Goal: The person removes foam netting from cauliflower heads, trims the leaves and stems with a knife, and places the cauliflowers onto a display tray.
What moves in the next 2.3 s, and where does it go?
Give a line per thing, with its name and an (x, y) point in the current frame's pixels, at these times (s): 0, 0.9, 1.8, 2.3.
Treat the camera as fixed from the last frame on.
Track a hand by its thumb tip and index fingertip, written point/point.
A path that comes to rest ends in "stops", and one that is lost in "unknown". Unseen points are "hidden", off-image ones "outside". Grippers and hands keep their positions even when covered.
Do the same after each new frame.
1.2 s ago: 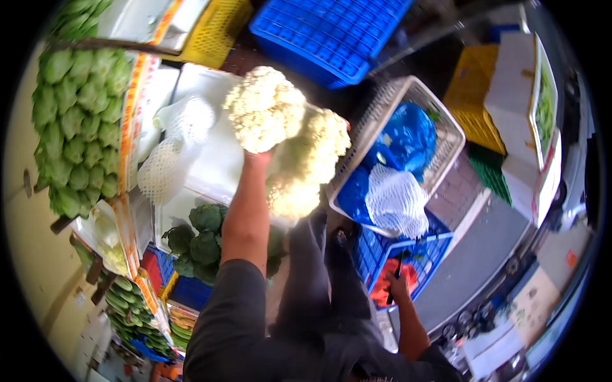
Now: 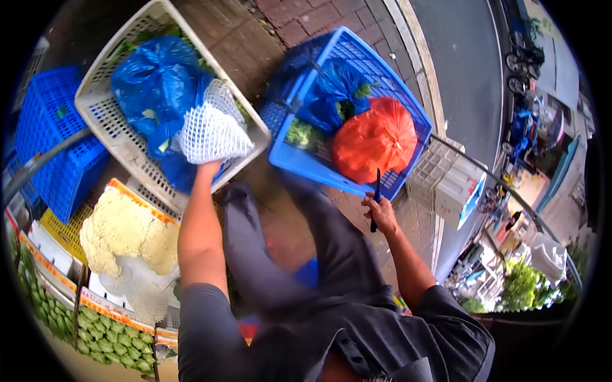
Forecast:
dark-handled knife: (376, 200) (399, 178) (351, 147) (411, 65)
cauliflower in white foam netting: (213, 128) (195, 102) stops
left hand: (224, 147)/(218, 135) (219, 251)/(216, 245) (108, 248)/(115, 238) (115, 178)/(123, 179)
right hand: (366, 199)/(365, 196) (389, 178)/(384, 179) (333, 149)/(336, 153) (398, 63)/(397, 73)

